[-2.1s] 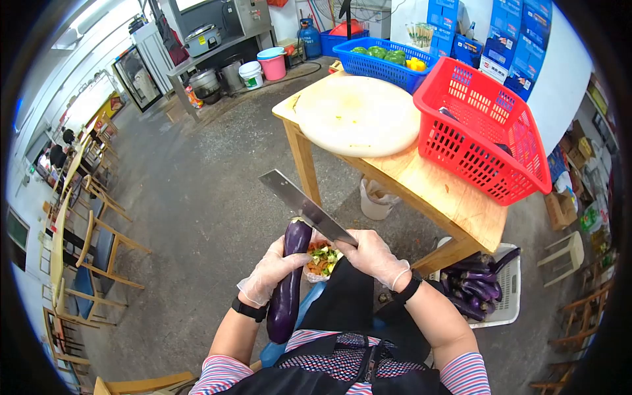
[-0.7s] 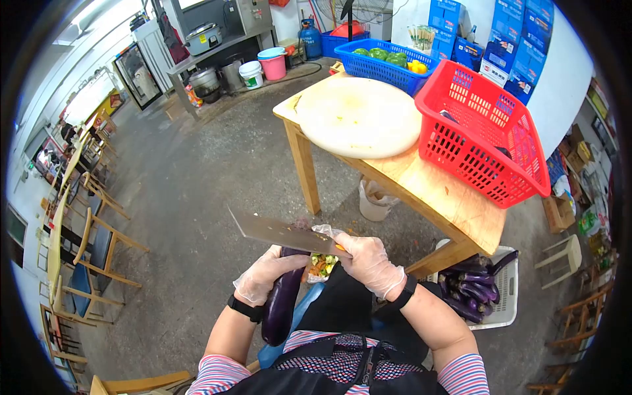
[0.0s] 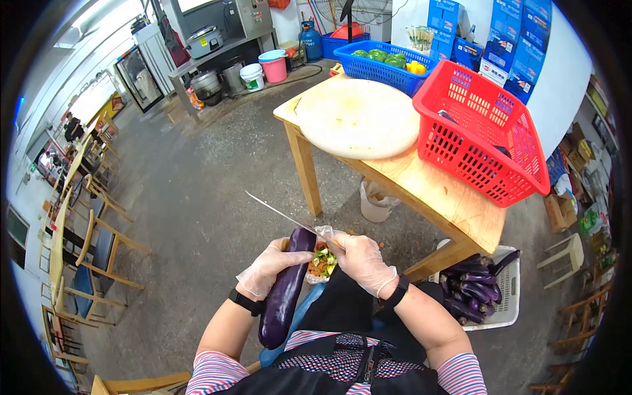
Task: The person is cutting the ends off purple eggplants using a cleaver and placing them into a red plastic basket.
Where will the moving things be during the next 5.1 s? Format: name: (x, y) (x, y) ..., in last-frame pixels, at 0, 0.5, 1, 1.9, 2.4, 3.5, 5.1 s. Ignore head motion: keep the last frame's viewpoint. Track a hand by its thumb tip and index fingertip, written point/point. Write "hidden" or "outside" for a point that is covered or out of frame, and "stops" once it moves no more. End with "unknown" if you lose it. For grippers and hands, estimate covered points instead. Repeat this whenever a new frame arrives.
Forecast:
steel cleaver: (291, 218) (290, 221) (283, 243) (290, 250) (294, 241) (303, 217) (523, 329)
purple eggplant: (286, 286) (289, 283) (291, 283) (290, 283) (287, 284) (311, 248) (457, 119)
left hand: (312, 247)/(313, 243) (320, 259)/(318, 244) (309, 250)/(316, 239) (291, 238)/(299, 233) (310, 255)/(314, 234) (314, 261)/(301, 239) (457, 109)/(446, 99)
right hand: (329, 242)/(324, 233) (331, 245)/(328, 236) (336, 253)/(338, 247) (348, 255)/(353, 252) (352, 252)/(356, 250) (332, 247)/(330, 238) (493, 350)/(493, 350)

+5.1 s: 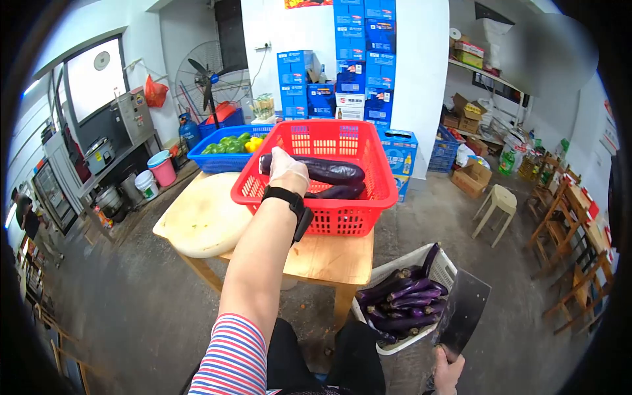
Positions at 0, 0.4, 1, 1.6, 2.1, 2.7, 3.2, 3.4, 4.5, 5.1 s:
steel cleaver: (462, 314) (457, 308) (467, 320) (460, 308) (461, 305) (463, 309) (472, 343) (471, 357) (469, 348) (465, 354)
purple eggplant: (314, 169) (310, 188) (319, 192) (320, 199) (320, 173) (322, 158) stops
left hand: (299, 165)/(287, 160) (287, 146)/(294, 149) (305, 201)/(312, 176) (308, 199)/(312, 187) (311, 178)/(317, 162) (315, 184)/(318, 164) (378, 343)/(383, 325) (393, 320)/(389, 311) (394, 317)/(397, 315) (382, 313)/(390, 299)
right hand: (440, 348)/(442, 347) (435, 343)/(435, 343) (443, 351)/(444, 352) (439, 341)/(439, 343) (441, 336)/(443, 337) (440, 344)/(443, 342) (446, 370)/(442, 371) (444, 380)/(440, 380) (443, 371)/(441, 372) (439, 369)/(436, 372)

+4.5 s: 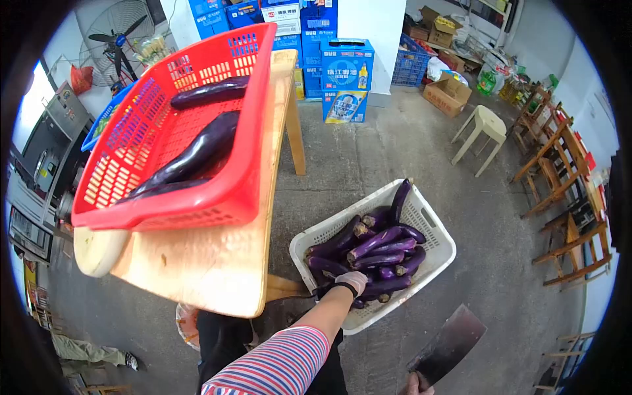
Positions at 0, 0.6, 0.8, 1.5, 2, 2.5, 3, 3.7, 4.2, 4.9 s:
steel cleaver: (448, 346) (441, 358) (441, 356) (419, 354) (127, 347) (124, 359) (140, 390) (134, 381) (131, 375) (119, 356)
purple eggplant: (334, 271) (334, 271) (337, 277) hidden hidden hidden (101, 389) outside outside outside
left hand: (355, 286)/(360, 280) (341, 278)/(350, 258) (340, 281)/(344, 274) outside unknown
right hand: (412, 376)/(410, 373) (405, 378)/(403, 377) (406, 378)/(403, 376) (365, 389)/(364, 382) outside/(172, 389) (156, 391)/(160, 388) (158, 382)/(149, 380) (151, 372)/(146, 372) (153, 371)/(144, 368) (147, 364)/(145, 362)

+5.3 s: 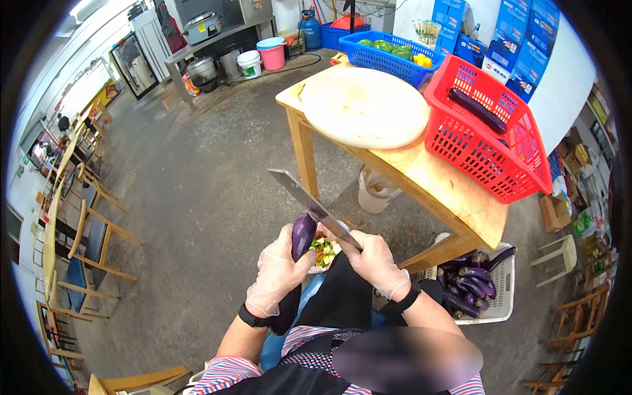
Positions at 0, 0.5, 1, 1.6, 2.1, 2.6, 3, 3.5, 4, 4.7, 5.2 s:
steel cleaver: (311, 205) (304, 201) (296, 202) (286, 244) (285, 253) (288, 246) (294, 236) (299, 212) (291, 222) (283, 245) (289, 234)
purple eggplant: (295, 267) (288, 277) (287, 279) (301, 282) (298, 288) (298, 284) (295, 283) (292, 279) (298, 269) (298, 282) (294, 281)
left hand: (310, 250)/(298, 225) (309, 247)/(308, 231) (292, 234)/(307, 238) (297, 238)/(313, 232) (303, 249)/(311, 240) (300, 241)/(314, 233) (314, 241)/(318, 233) (315, 239)/(316, 229) (313, 239)/(312, 226) (307, 243)/(316, 239) (320, 251)/(322, 240)
right hand: (341, 240)/(346, 241) (335, 236)/(332, 228) (336, 233)/(339, 232) (340, 251)/(347, 247) (343, 248)/(347, 235) (345, 246)/(351, 240) (349, 244)/(354, 241) (343, 238)/(337, 227) (340, 238)/(348, 239) (339, 254)/(346, 255) (342, 248)/(349, 244)

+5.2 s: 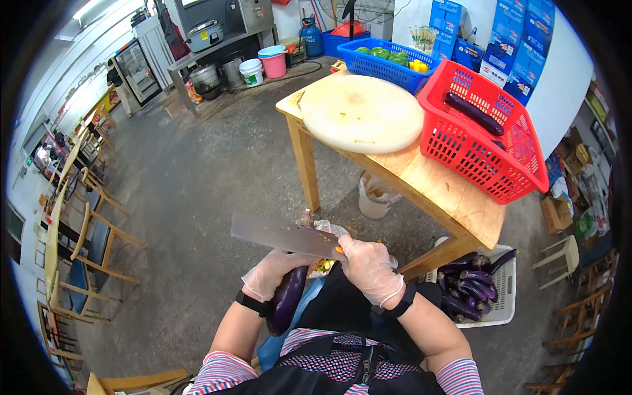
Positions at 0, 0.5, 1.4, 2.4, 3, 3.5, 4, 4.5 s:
steel cleaver: (287, 236) (291, 214) (323, 195) (307, 221) (359, 224) (482, 319) (501, 321) (508, 334)
purple eggplant: (291, 280) (292, 254) (302, 245) (291, 273) (270, 253) (459, 79) (483, 124) (483, 124)
left hand: (317, 252)/(319, 241) (302, 245)/(291, 237) (315, 253)/(313, 230) (297, 255)/(301, 239) (290, 234)/(290, 223) (521, 111)/(536, 87) (518, 101)/(539, 80) (438, 313)/(444, 304)
right hand: (339, 250)/(345, 246) (329, 235)/(332, 235) (346, 229)/(351, 226) (354, 245)/(362, 247) (383, 258)/(389, 262) (468, 347)/(467, 350) (477, 355)/(475, 361) (478, 361)/(474, 362)

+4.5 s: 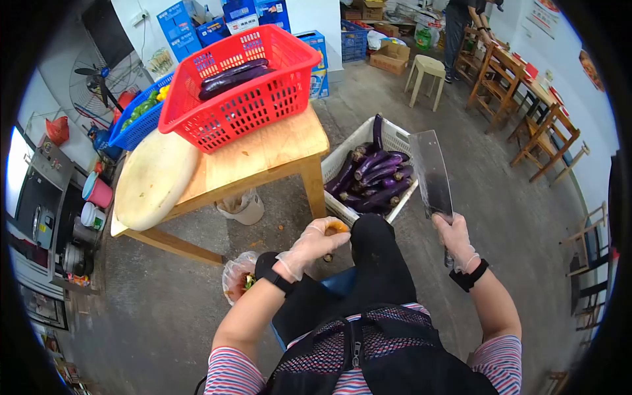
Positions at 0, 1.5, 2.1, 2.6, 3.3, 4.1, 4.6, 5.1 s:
steel cleaver: (432, 175) (462, 220) (428, 179) (418, 190) (411, 225) (395, 214) (430, 204) (423, 209)
white plastic basket of eggplants: (371, 173) (371, 173) (377, 171) (375, 178) (383, 193) (382, 187) (381, 164) (381, 185)
purple eggplant: (382, 197) (385, 217) stops
left hand: (346, 237)/(343, 225) (379, 234)/(377, 226) (383, 184)/(382, 171) (315, 171)/(309, 146) (316, 167)/(304, 143) (308, 169)/(296, 147) (386, 214)/(389, 200) (349, 226)/(345, 225)
right hand: (435, 218)/(434, 220) (453, 234)/(449, 244) (420, 192)/(417, 197) (405, 196)/(402, 199) (401, 236)/(400, 239) (387, 227)/(387, 229) (421, 223)/(420, 227) (413, 227)/(411, 230)

